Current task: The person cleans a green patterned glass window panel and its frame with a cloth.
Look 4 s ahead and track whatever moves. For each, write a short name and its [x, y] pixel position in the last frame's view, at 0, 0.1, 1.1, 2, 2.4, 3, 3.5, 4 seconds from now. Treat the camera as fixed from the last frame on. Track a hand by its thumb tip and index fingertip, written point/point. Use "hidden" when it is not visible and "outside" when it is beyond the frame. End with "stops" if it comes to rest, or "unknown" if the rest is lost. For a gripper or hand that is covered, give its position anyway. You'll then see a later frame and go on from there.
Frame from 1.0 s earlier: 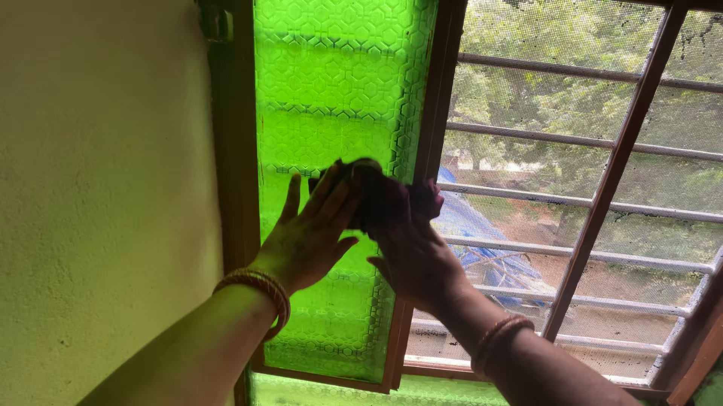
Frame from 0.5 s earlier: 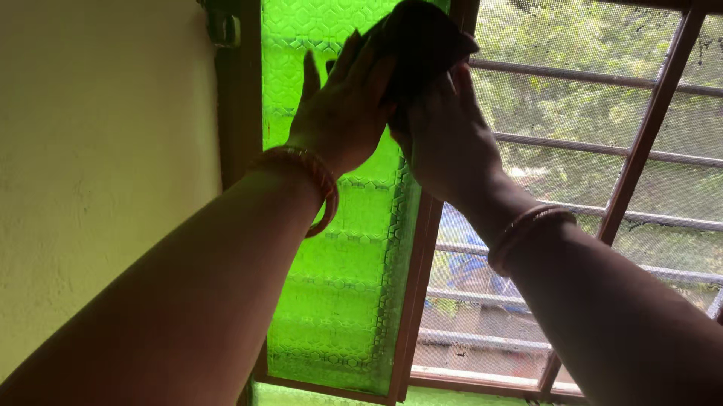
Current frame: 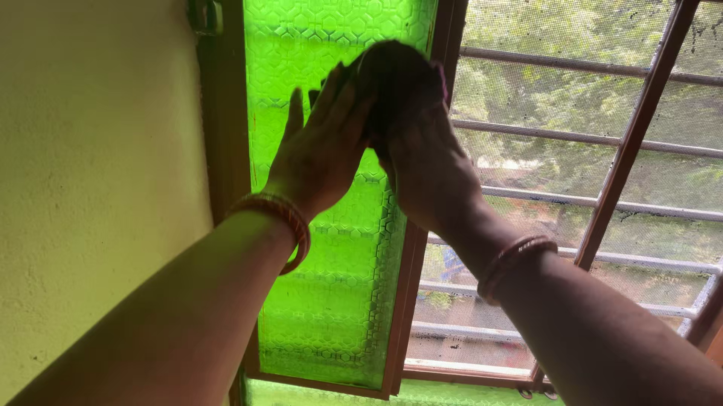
dark maroon cloth: [395, 86] [393, 113] [318, 72] [383, 161] [364, 191] [378, 233] [375, 243] [374, 210]
green patterned glass window panel with brown frame: [328, 169] [328, 169] [328, 169] [328, 169] [328, 169] [325, 180] [328, 182] [325, 216]
left hand: [364, 139]/[368, 90] [359, 164]/[363, 118] [312, 124]/[293, 75] [360, 222]/[352, 170] [341, 219]/[338, 199] [245, 127]/[222, 124] [259, 143]/[228, 142] [236, 125]/[235, 120]
right hand: [379, 154]/[383, 105] [378, 170]/[376, 113] [337, 142]/[323, 108] [396, 209]/[386, 184] [380, 212]/[372, 203] [368, 183]/[371, 168] [354, 192]/[362, 164] [360, 141]/[359, 74]

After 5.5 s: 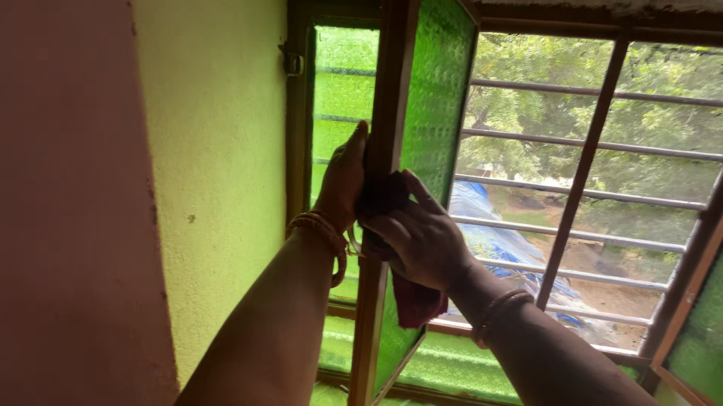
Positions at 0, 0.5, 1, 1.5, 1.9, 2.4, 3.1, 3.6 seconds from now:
dark maroon cloth: [393, 231] [391, 205] [365, 191] [342, 178] [325, 168] [331, 224] [333, 312] [330, 355]
green patterned glass window panel with brown frame: [418, 186] [413, 189] [390, 196] [384, 192] [396, 178] [385, 177] [385, 170] [388, 167]
left hand: [360, 125]/[384, 141] [343, 126]/[371, 129] [337, 129]/[369, 143] [321, 146]/[342, 181] [314, 179]/[333, 185] [312, 177]/[334, 175] [315, 202]/[333, 210] [311, 238]/[330, 238]
right hand: [371, 247]/[364, 221] [361, 187]/[360, 165] unknown

